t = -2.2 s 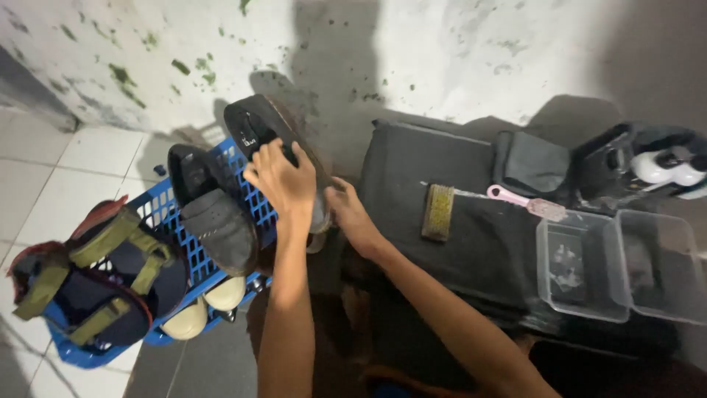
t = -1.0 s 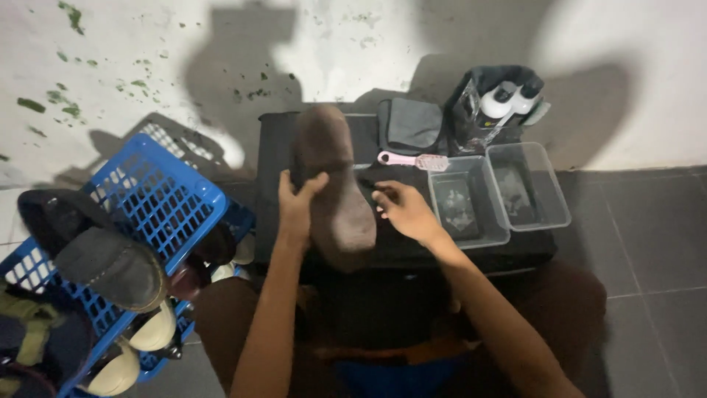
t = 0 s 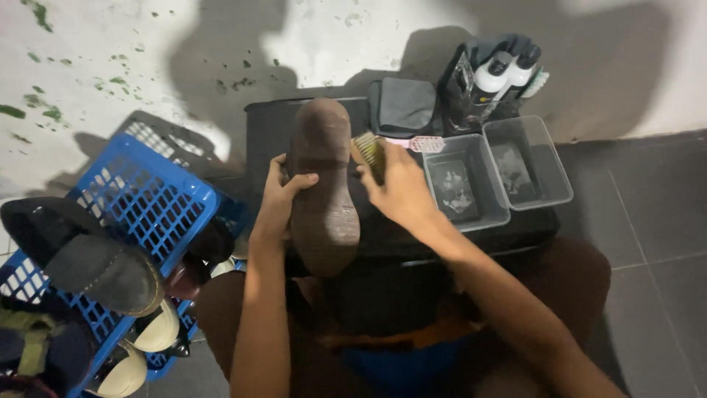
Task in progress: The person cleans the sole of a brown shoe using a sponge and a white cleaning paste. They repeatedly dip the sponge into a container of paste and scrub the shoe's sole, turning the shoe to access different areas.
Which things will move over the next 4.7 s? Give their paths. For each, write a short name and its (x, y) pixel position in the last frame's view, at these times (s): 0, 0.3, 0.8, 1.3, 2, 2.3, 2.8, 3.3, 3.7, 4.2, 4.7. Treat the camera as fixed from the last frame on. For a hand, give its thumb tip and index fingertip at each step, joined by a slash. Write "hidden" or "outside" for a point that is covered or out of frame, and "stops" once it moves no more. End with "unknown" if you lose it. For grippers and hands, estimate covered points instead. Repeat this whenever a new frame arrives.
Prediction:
dark loafer with brown sole: (325, 186) (350, 197) (363, 194) (364, 190) (368, 191) (367, 190) (358, 187) (357, 181) stops
wooden scrub brush: (369, 156) (414, 170) (504, 141) (499, 149) (504, 160) (517, 154) (520, 153) (518, 151) (520, 149) (475, 149) (406, 161)
left hand: (321, 174)/(300, 155) (348, 181)/(333, 163) (365, 168)/(346, 163) (361, 167)/(339, 159) (366, 165)/(341, 159) (366, 161)/(341, 157) (360, 164)/(333, 158) (381, 201)/(334, 156) (376, 205)/(325, 162) (368, 204)/(336, 151) (366, 210)/(329, 163)
right hand: (365, 172)/(379, 143) (409, 192)/(428, 148) (508, 124)/(512, 128) (495, 137)/(496, 127) (500, 174)/(507, 154) (507, 165)/(520, 150) (509, 162)/(520, 148) (504, 162)/(514, 148) (508, 159)/(519, 151) (464, 154)/(468, 135) (402, 181)/(404, 155)

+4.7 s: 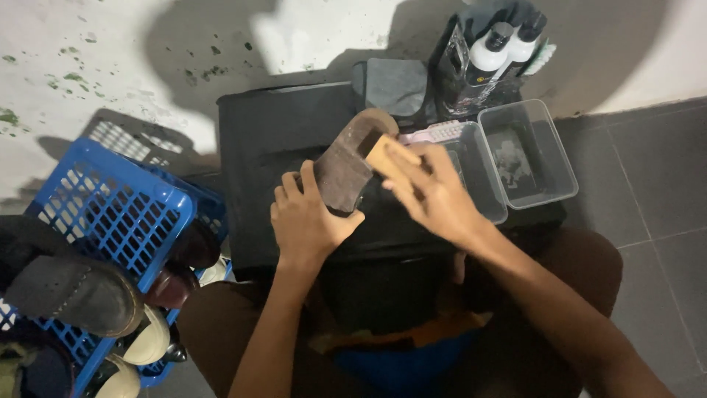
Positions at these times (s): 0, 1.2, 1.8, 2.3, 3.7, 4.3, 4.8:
wooden scrub brush: (392, 160) (403, 150) (407, 148) (384, 179) (376, 180) (396, 150) (396, 147)
right hand: (389, 183)/(389, 154) (401, 172)/(401, 144) (403, 170)/(406, 138) (403, 172)/(400, 146) (384, 185)/(382, 163) (391, 172)/(394, 150) (392, 180)/(390, 156)

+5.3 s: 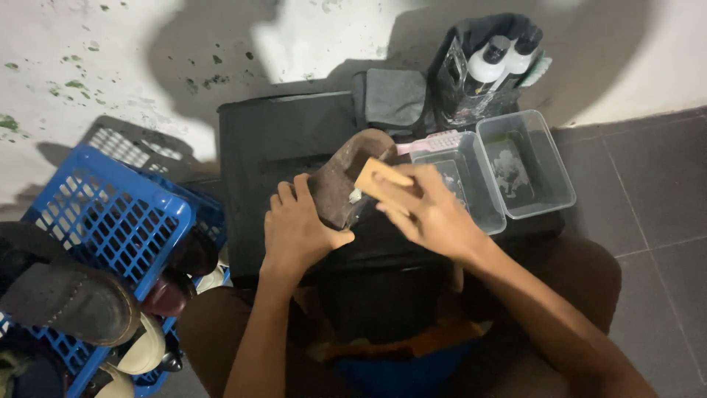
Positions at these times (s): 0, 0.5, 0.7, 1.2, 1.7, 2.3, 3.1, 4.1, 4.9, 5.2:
wooden scrub brush: (383, 181) (404, 154) (384, 174) (398, 159) (388, 172) (386, 174) (400, 149) (375, 169) (396, 144) (388, 149)
right hand: (385, 203)/(378, 184) (397, 173)/(402, 148) (384, 200)/(384, 179) (385, 183)/(392, 159) (398, 173)/(404, 145) (382, 199)/(383, 172) (392, 175)/(396, 153) (375, 197)/(373, 172) (391, 165)/(392, 144) (381, 173)/(384, 153)

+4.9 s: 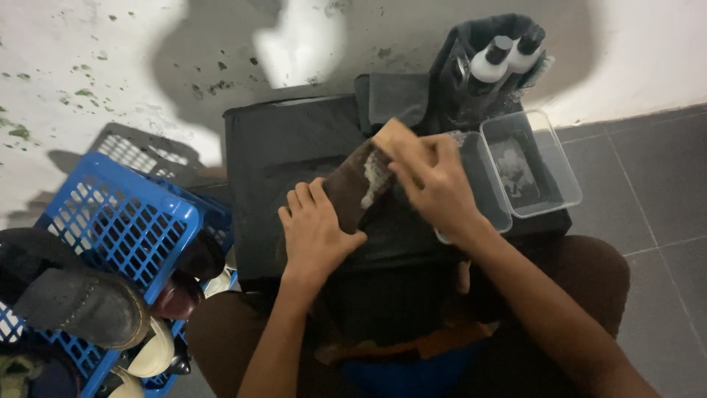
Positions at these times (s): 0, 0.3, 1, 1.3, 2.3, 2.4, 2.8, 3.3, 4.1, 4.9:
wooden scrub brush: (399, 144) (391, 149) (399, 141) (385, 151) (384, 154) (376, 165) (368, 176) (379, 166) (377, 181) (382, 186)
right hand: (394, 165)/(395, 144) (385, 173)/(387, 153) (394, 164)/(395, 142) (382, 178)/(383, 158) (380, 180)/(383, 161) (374, 192)/(373, 174) (368, 200)/(364, 179) (379, 194)/(376, 174) (375, 206)/(377, 192) (384, 211)/(381, 192)

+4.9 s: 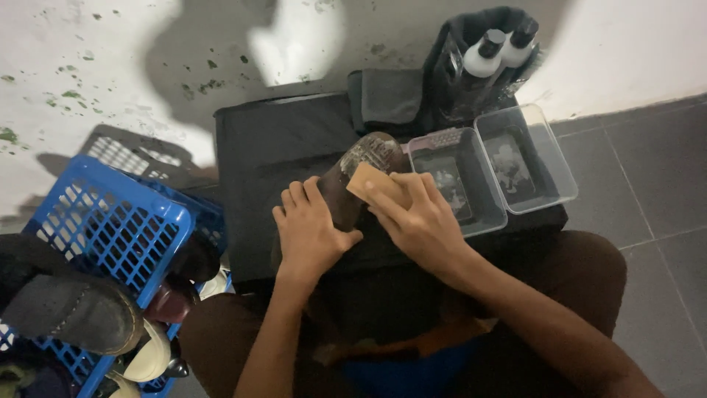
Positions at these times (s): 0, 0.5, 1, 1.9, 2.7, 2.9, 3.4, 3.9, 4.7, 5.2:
wooden scrub brush: (373, 185) (363, 202) (387, 157) (389, 147) (396, 140) (401, 132) (385, 148) (388, 140) (363, 174) (387, 145)
right hand: (377, 209)/(373, 190) (366, 224)/(358, 206) (386, 183)/(386, 166) (382, 171)/(384, 147) (390, 163)/(392, 139) (396, 153)/(398, 128) (381, 168)/(381, 145) (385, 165)/(386, 143) (363, 200)/(363, 180) (382, 172)/(383, 150)

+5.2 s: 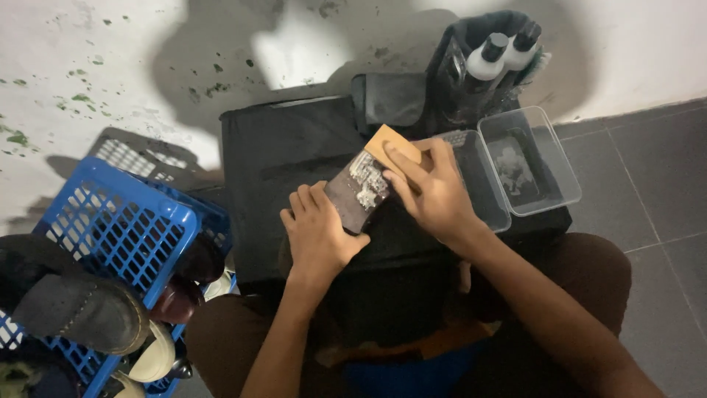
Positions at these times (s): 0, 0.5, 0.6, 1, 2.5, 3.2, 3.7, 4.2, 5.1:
wooden scrub brush: (393, 149) (383, 162) (401, 148) (392, 157) (388, 155) (375, 173) (406, 142) (391, 150) (387, 152)
right hand: (389, 176)/(389, 154) (381, 189)/(386, 173) (394, 173)/(396, 149) (388, 178)/(389, 157) (385, 182)/(382, 157) (373, 196)/(375, 173) (400, 166)/(403, 146) (392, 176)/(388, 154) (390, 182)/(384, 153)

